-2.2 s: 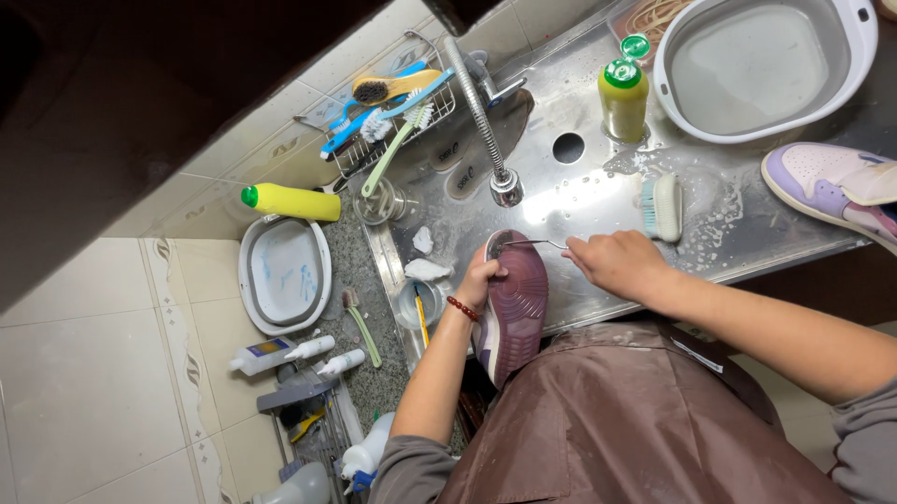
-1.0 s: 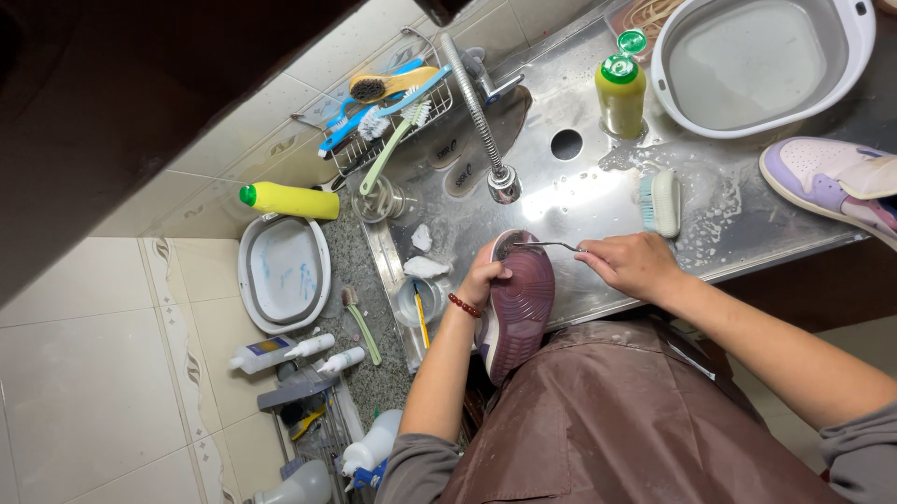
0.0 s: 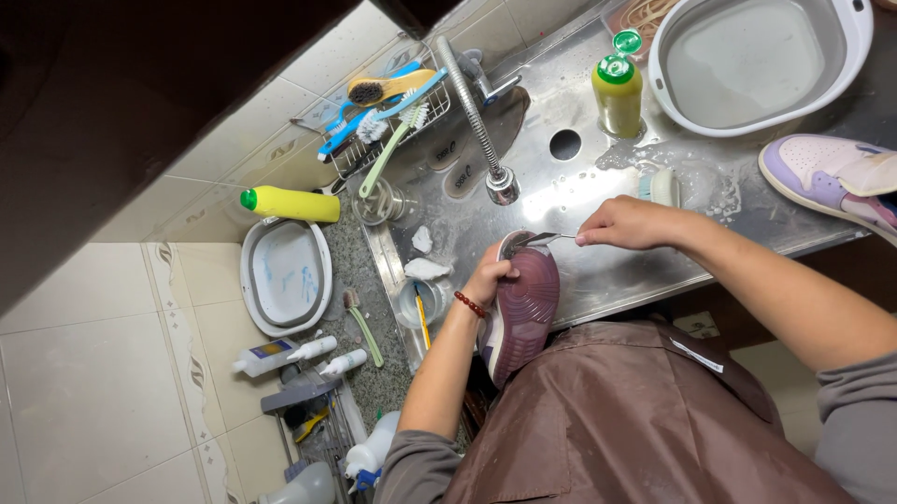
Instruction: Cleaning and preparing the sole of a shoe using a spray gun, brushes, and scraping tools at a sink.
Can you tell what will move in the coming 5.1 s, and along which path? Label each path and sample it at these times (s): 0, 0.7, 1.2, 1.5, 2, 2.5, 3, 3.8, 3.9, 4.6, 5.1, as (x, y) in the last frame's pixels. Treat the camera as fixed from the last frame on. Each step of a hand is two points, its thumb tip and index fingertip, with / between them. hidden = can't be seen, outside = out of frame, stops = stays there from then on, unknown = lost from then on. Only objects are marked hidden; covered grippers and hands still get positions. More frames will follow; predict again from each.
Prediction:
purple sneaker with maroon sole: (521, 305) (520, 302) (516, 301) (512, 302) (510, 290) (509, 290) (509, 288) (516, 292) (514, 294) (506, 307) (518, 303)
metal palette knife: (558, 235) (564, 242) (551, 266) (555, 254) (541, 259) (566, 225) (519, 63) (573, 214) (580, 220) (580, 211) (559, 228)
chrome faucet lever: (502, 87) (502, 87) (502, 87) (502, 87) (502, 87) (502, 87) (501, 110) (468, 90) stops
left hand: (509, 272)/(532, 239) (512, 270)/(527, 232) (514, 268)/(514, 232) (506, 266)/(506, 231) (498, 251)/(499, 217) (498, 250)/(497, 215) (506, 247)/(495, 211) (515, 233)/(521, 217) (511, 231)/(511, 214) (497, 239)/(506, 229) (501, 238)/(501, 218)
right hand: (582, 240)/(581, 239) (586, 256)/(584, 263) (562, 278)/(564, 281) (565, 275)/(569, 278) (559, 275)/(562, 275) (569, 244)/(572, 251) (517, 81)/(507, 94) (579, 236)/(570, 239) (583, 244)/(576, 248) (592, 224)/(599, 227) (568, 247)/(570, 252)

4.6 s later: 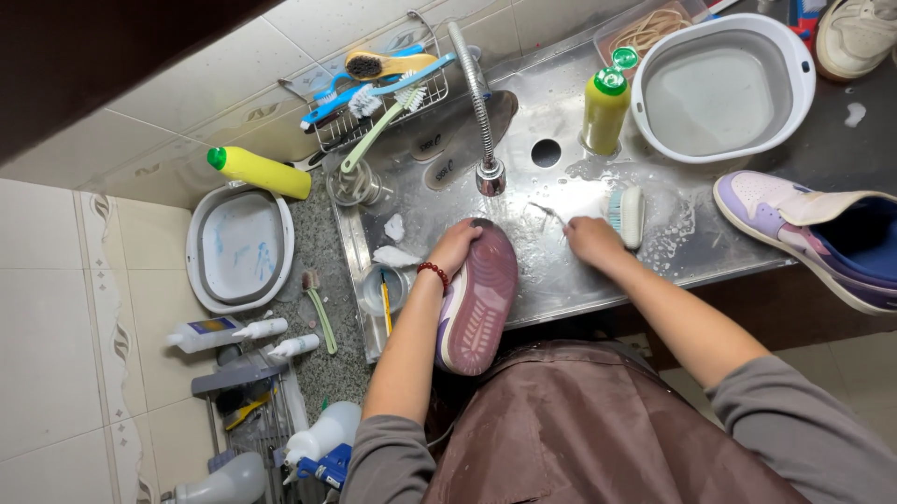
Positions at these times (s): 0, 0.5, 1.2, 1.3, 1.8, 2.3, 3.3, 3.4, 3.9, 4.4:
metal palette knife: (555, 214) (535, 228) (524, 233) (524, 236) (513, 258) (510, 259) (519, 245) (519, 242) (526, 236) (525, 236)
left hand: (478, 228)/(486, 222) (482, 228)/(483, 210) (470, 225)/(487, 216) (469, 222)/(486, 218) (468, 211)/(484, 205) (469, 210)/(484, 204) (493, 245)/(492, 210) stops
right hand: (565, 227)/(571, 231) (542, 245)/(542, 252) (535, 256)/(524, 255) (533, 262)/(524, 261) (525, 274)/(523, 261) (515, 273)/(517, 261) (530, 253)/(528, 252) (534, 253)/(533, 252) (549, 244)/(549, 245) (543, 246)/(547, 246)

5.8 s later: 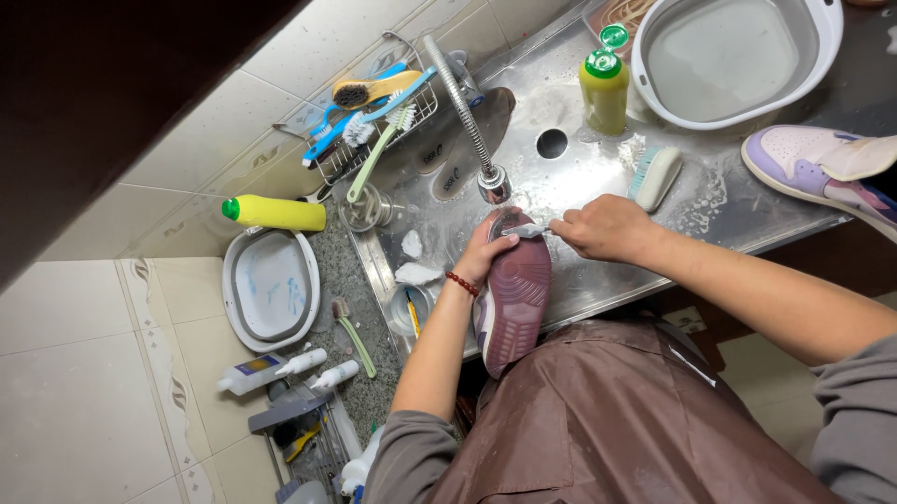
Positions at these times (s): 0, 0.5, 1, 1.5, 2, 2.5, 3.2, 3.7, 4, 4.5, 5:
metal palette knife: (540, 230) (540, 246) (540, 242) (532, 250) (524, 236) (537, 240) (532, 243) (532, 244) (532, 245) (522, 249) (519, 241)
right hand: (569, 234)/(567, 228) (548, 256)/(542, 248) (551, 248)/(544, 241) (536, 257)/(536, 246) (532, 248)/(548, 255) (547, 249)/(556, 261) (536, 252)/(549, 264) (538, 255)/(549, 265) (533, 255)/(544, 268) (530, 257)/(542, 267) (529, 247)/(545, 261)

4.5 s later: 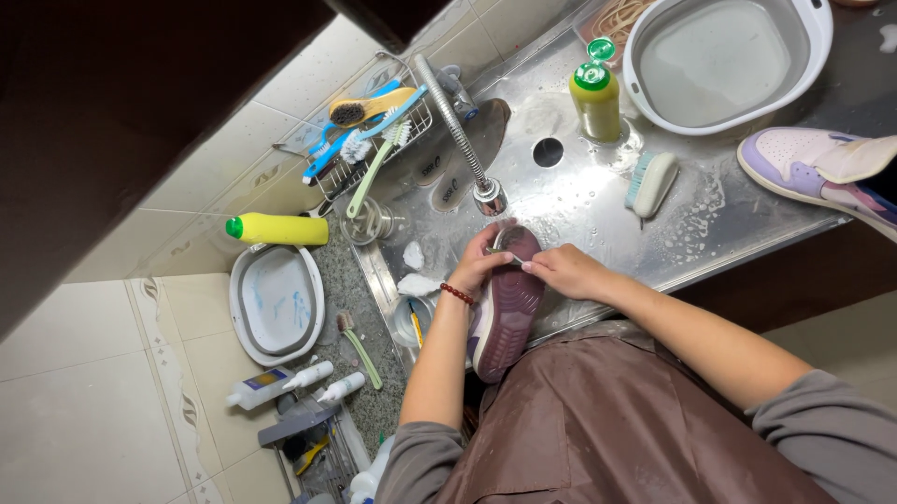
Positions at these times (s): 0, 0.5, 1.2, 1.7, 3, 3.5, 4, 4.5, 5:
metal palette knife: (517, 259) (514, 251) (511, 250) (543, 242) (535, 240) (534, 237) (536, 231) (532, 239) (539, 227)
left hand: (511, 257)/(514, 222) (513, 259)/(514, 224) (502, 252)/(496, 223) (483, 233)/(483, 236) (483, 235)/(490, 210) (480, 229)/(498, 215) (481, 226)/(506, 222) (479, 220)/(489, 207) (471, 215)/(485, 201)
right hand: (526, 267)/(538, 276) (524, 256)/(541, 270) (522, 255)/(536, 266) (549, 254)/(551, 258) (546, 256)/(553, 262) (551, 249)/(559, 250) (549, 234)/(551, 239) (545, 247)/(549, 256) (542, 242)/(547, 250)

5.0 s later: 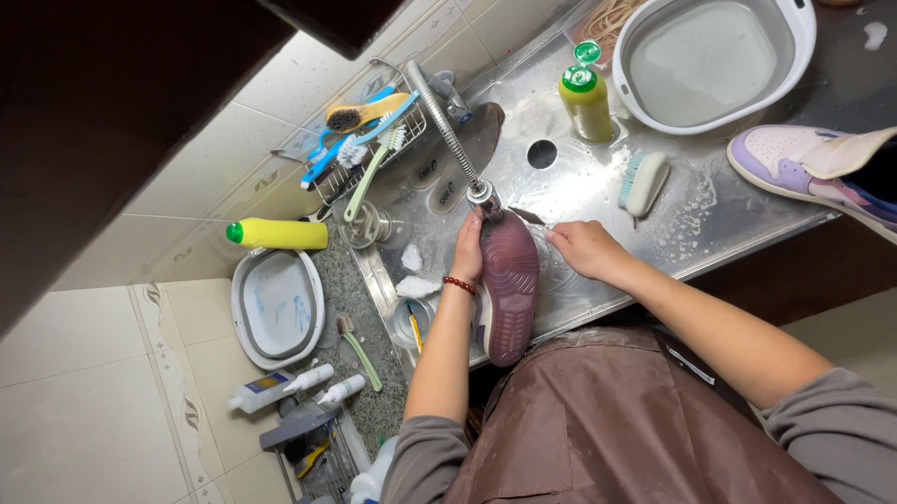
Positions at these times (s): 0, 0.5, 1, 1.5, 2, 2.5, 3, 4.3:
purple sneaker with maroon sole: (509, 287) (482, 283) (462, 303) (456, 310) (467, 299) (468, 292) (459, 290) (476, 286)
metal palette knife: (542, 224) (509, 120) (497, 93) (539, 224) (491, 332) (489, 337) (473, 340) (498, 340)
chrome faucet lever: (447, 90) (447, 90) (470, 128) (458, 135) hidden hidden hidden hidden
left hand: (475, 213)/(489, 200) (436, 248)/(443, 227) (423, 290)/(434, 264) (421, 304)/(425, 274) (425, 312)/(429, 287) (430, 310)/(439, 281) (432, 308)/(432, 280) (489, 336)/(442, 287)
right hand: (546, 239)/(551, 248) (487, 151)/(503, 145) (483, 100)/(477, 114) (548, 253)/(541, 239) (518, 345)/(512, 329) (515, 356)/(504, 334) (517, 379)/(497, 341) (544, 374)/(518, 336)

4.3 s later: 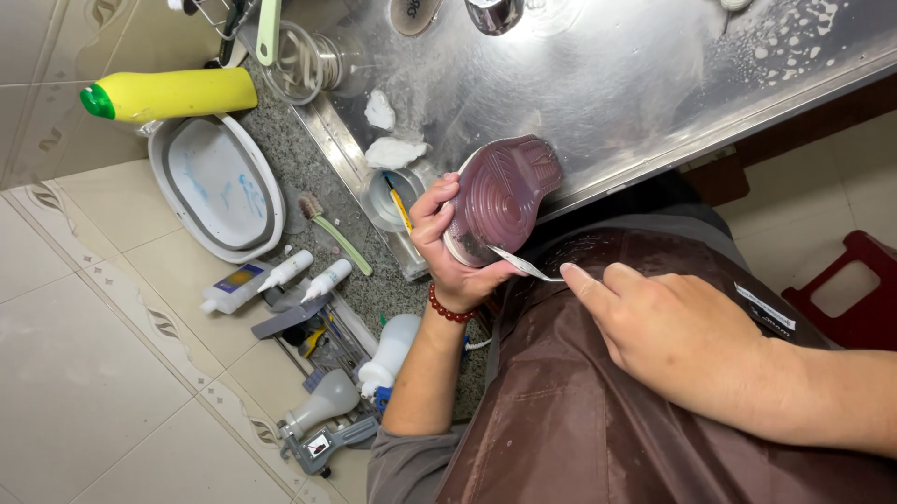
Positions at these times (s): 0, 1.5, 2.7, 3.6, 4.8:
metal palette knife: (540, 274) (539, 277) (550, 267) (548, 283) (563, 300)
left hand: (526, 269)/(448, 209) (515, 277)/(446, 217) (512, 267)/(447, 215) (521, 278)/(456, 223) (532, 285)/(481, 239)
right hand: (615, 326)/(569, 264) (603, 322)/(560, 269) (603, 295)/(575, 260) (589, 294)/(560, 282) (605, 323)/(574, 298)

